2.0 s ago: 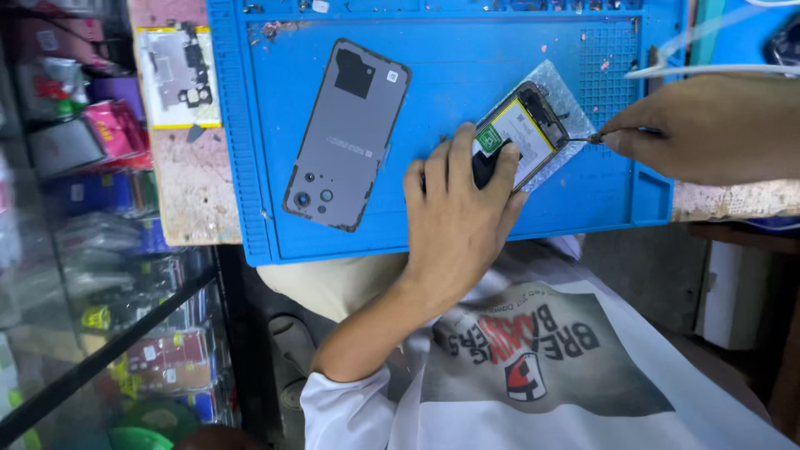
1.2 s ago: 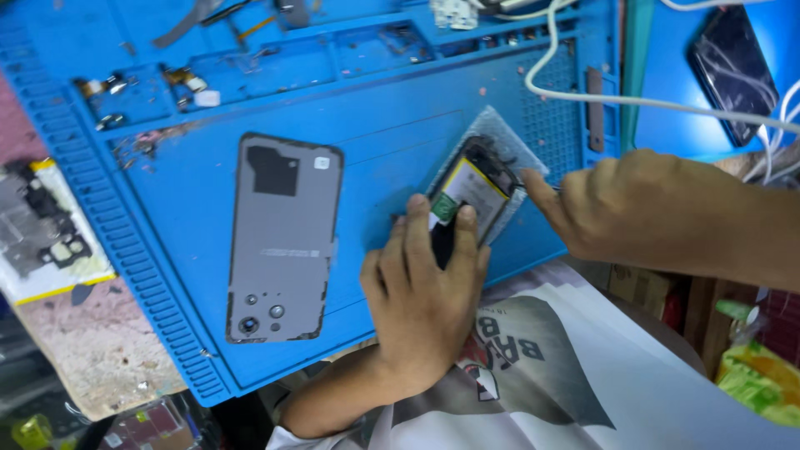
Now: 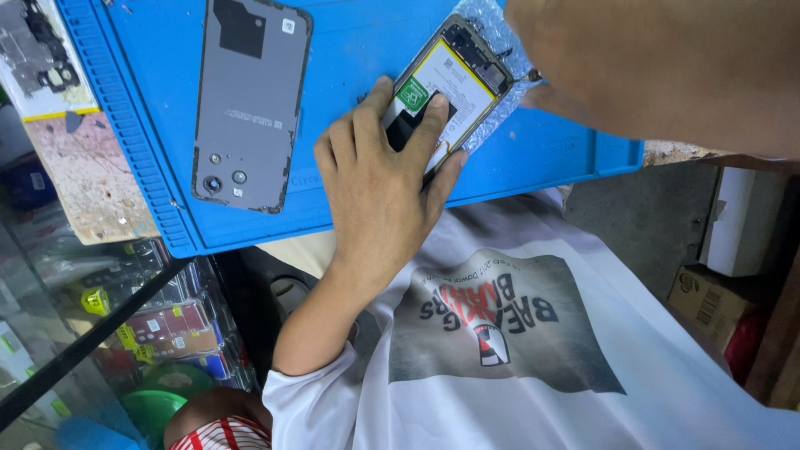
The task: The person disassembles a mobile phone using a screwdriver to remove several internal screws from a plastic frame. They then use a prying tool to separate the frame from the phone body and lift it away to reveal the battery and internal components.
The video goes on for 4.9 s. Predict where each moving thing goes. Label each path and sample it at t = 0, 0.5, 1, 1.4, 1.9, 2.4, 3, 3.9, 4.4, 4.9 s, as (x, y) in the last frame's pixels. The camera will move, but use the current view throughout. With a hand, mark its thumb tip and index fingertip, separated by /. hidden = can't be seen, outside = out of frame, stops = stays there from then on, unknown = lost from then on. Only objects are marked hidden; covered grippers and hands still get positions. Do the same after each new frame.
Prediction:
opened phone with exposed battery: (428, 106) (430, 125) (411, 141) (430, 155) (418, 156) (421, 144) (413, 139) (410, 142) (400, 158) (403, 164)
blue precision screwdriver: (535, 76) (533, 87) (523, 75) (511, 62) (550, 63) (566, 44) (551, 59) (497, 98) (495, 104) (525, 75)
left hand: (463, 157)/(438, 102) (462, 165)/(443, 109) (464, 176)/(427, 112) (460, 167)/(427, 111) (455, 165)/(422, 109) (453, 156)/(415, 110) (449, 156)/(408, 109) stops
right hand: (611, 92)/(606, 75) (583, 89)/(616, 75) (558, 74)/(554, 51) (503, 68)/(487, 36) (519, 83)/(542, 33) (551, 67)/(561, 29) (543, 90)/(571, 58) (511, 110)/(528, 87) (506, 96)/(474, 64) (538, 84)/(490, 41)

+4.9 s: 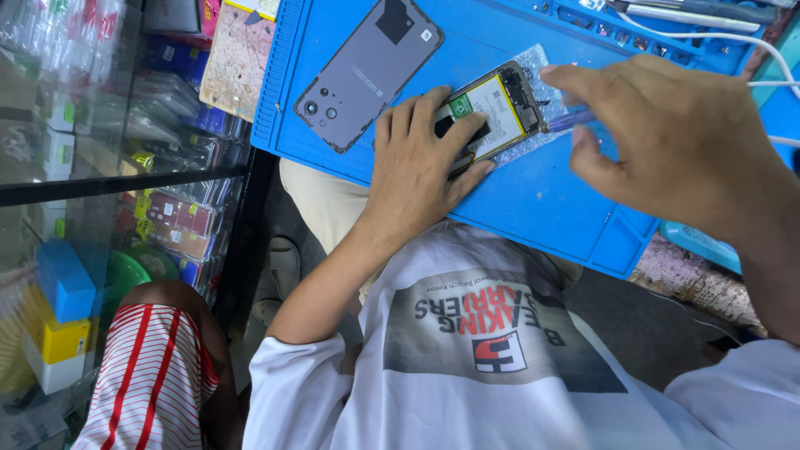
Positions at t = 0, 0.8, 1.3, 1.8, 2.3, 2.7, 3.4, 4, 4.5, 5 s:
opened phone with exposed battery: (475, 120) (414, 139) (410, 139) (464, 135) (447, 124) (431, 129) (488, 136) stops
blue precision screwdriver: (575, 119) (578, 119) (576, 118) (563, 127) (576, 119) (619, 94) (637, 91) (640, 94) (643, 94) (637, 92)
left hand: (490, 167)/(482, 115) (510, 104)/(500, 86) (510, 98)/(490, 85) (475, 27)/(480, 16) (508, 128)/(517, 116) (526, 128)/(515, 122) (494, 59)/(483, 46) (424, 3)/outside (485, 64)/(489, 54) (506, 86)/(490, 85)
right hand: (580, 130)/(562, 85) (546, 123)/(569, 100) (548, 116)/(574, 97) (572, 131)/(560, 96) (572, 137)/(565, 110) (636, 99)/(631, 83) (654, 88)/(648, 67) (652, 89)/(647, 70) (654, 89)/(652, 68) (649, 82)/(646, 64)

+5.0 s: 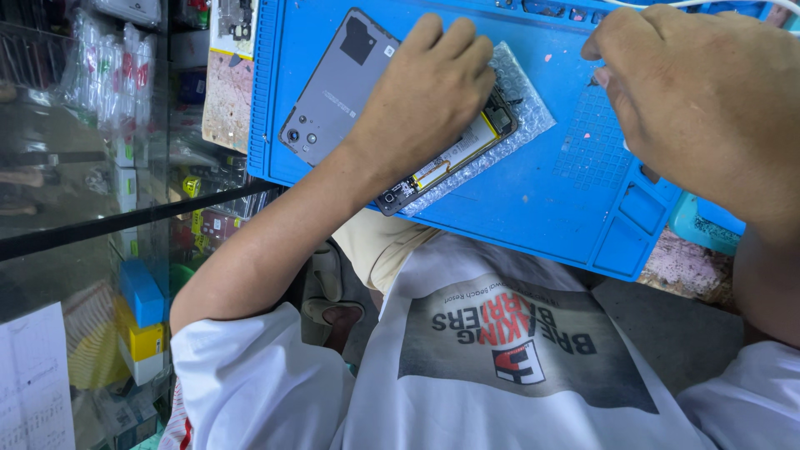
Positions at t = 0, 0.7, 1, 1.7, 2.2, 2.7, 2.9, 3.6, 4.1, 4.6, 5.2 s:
opened phone with exposed battery: (452, 150) (449, 121) (449, 118) (446, 118) (449, 117) (448, 114) (447, 117) (423, 122) (425, 127) (439, 135) (457, 140)
blue precision screwdriver: (595, 81) (559, 102) (555, 105) (536, 111) (539, 107) (533, 111) (539, 111) (603, 75) (600, 79) (609, 72) (551, 85)
left hand: (474, 87)/(459, 87) (463, 173)/(477, 125) (461, 171)/(477, 127) (460, 169)/(475, 125) (458, 171)/(474, 127) (460, 168)/(473, 123) (460, 169)/(473, 124) (526, 133)/(513, 127) (526, 120)/(511, 112) (442, 37)/(436, 11) (480, 185)/(456, 117)
right hand: (605, 70)/(601, 51) (538, 115)/(568, 97) (541, 114)/(568, 97) (528, 123)/(534, 96) (535, 121)/(531, 92) (531, 126)/(520, 88) (534, 126)/(526, 91) (596, 83)/(587, 43) (592, 81)/(592, 38) (588, 83)/(617, 57) (533, 98)/(564, 82)

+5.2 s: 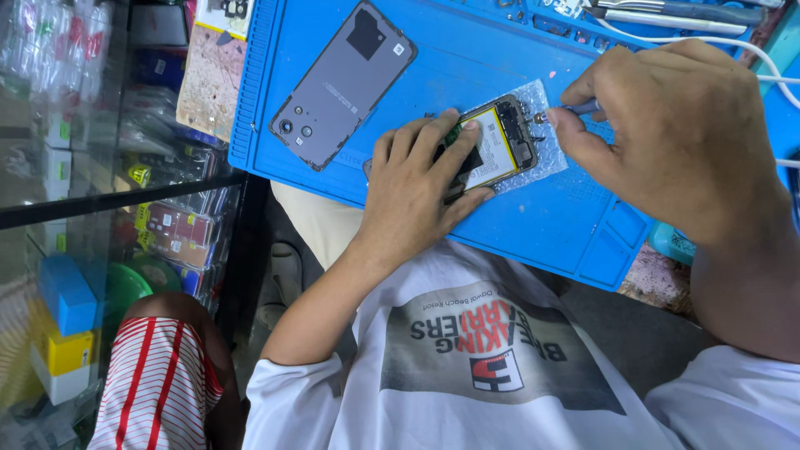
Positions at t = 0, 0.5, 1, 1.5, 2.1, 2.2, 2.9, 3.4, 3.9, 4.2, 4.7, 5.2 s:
opened phone with exposed battery: (465, 151) (465, 151) (466, 150) (465, 152) (470, 149) (469, 150) (464, 148) (465, 152) (461, 171) (455, 129) (398, 88) (480, 150)
blue precision screwdriver: (578, 110) (576, 111) (572, 122) (573, 127) (549, 139) (559, 136) (579, 116) (609, 106) (635, 51) (626, 68) (623, 66) (622, 50)
left hand: (488, 199)/(471, 130) (488, 199)/(471, 127) (489, 201)/(473, 128) (488, 202)/(472, 129) (488, 201)/(474, 131) (488, 200)/(475, 128) (491, 198)/(474, 122) (511, 192)/(504, 120) (457, 215)/(450, 148) (443, 155)/(433, 133) (398, 59)/(383, 46) (470, 197)/(479, 165)
right hand: (557, 120)/(592, 109) (556, 125)/(590, 108) (564, 142)/(573, 118) (558, 141)/(574, 115) (549, 144)/(559, 112) (550, 143)/(555, 94) (583, 120)/(583, 108) (590, 103)/(611, 77) (628, 76)/(642, 63) (635, 80)/(642, 62) (626, 73)/(635, 57) (618, 69)/(631, 56)

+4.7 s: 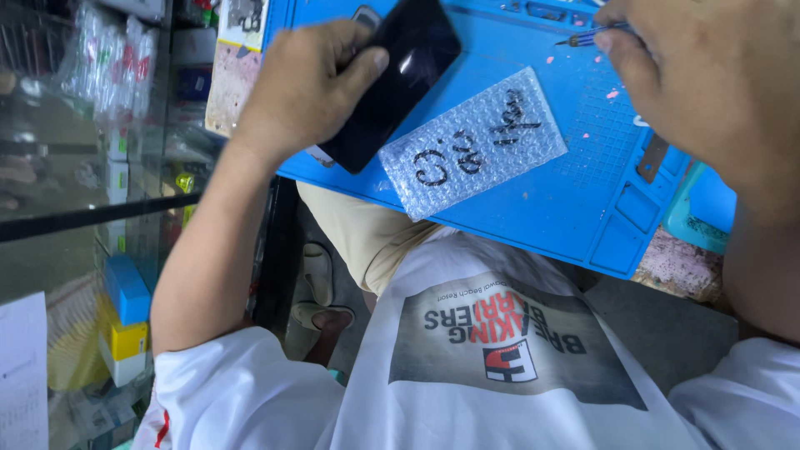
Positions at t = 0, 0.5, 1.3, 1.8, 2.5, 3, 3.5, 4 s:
opened phone with exposed battery: (388, 81) (470, 134) (447, 146) (462, 146) (471, 102) (463, 105) (485, 119) (464, 127)
blue precision screwdriver: (598, 36) (594, 19) (581, 25) (587, 34) (551, 139) (584, 120) (670, 66) (572, 115)
bubble wrap sheet: (472, 143) (472, 143) (509, 102) (472, 89) (495, 154) (495, 154) (503, 167) (445, 83)
left hand: (380, 53)/(367, 42) (462, 181)/(467, 148) (429, 143)/(468, 105) (425, 161)/(475, 96) (464, 160)/(425, 97) (445, 149)/(454, 61) (457, 162)/(492, 67) (461, 182)/(446, 86)
right hand: (600, 42)/(608, 26) (592, 39)/(603, 25) (595, 38)/(611, 20) (600, 45)/(607, 34) (552, 144)/(566, 131) (588, 125)/(605, 111) (653, 67)/(672, 59) (547, 120)/(566, 95)

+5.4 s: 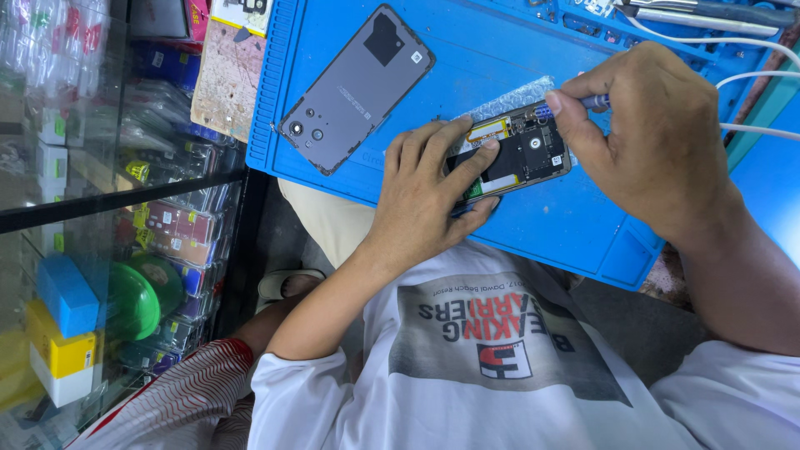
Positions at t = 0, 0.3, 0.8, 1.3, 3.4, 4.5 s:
blue precision screwdriver: (575, 105) (535, 97) (550, 102) (552, 102) hidden (528, 108)
left hand: (493, 202)/(493, 148) (493, 204)/(493, 149) (454, 192)/(440, 124) (352, 161)/(313, 108) unknown
right hand: (558, 103)/(590, 103) (523, 119)/(545, 96) (525, 116)/(548, 74) (545, 112)/(540, 52) (551, 121)/(530, 66) (528, 125)/(541, 96)

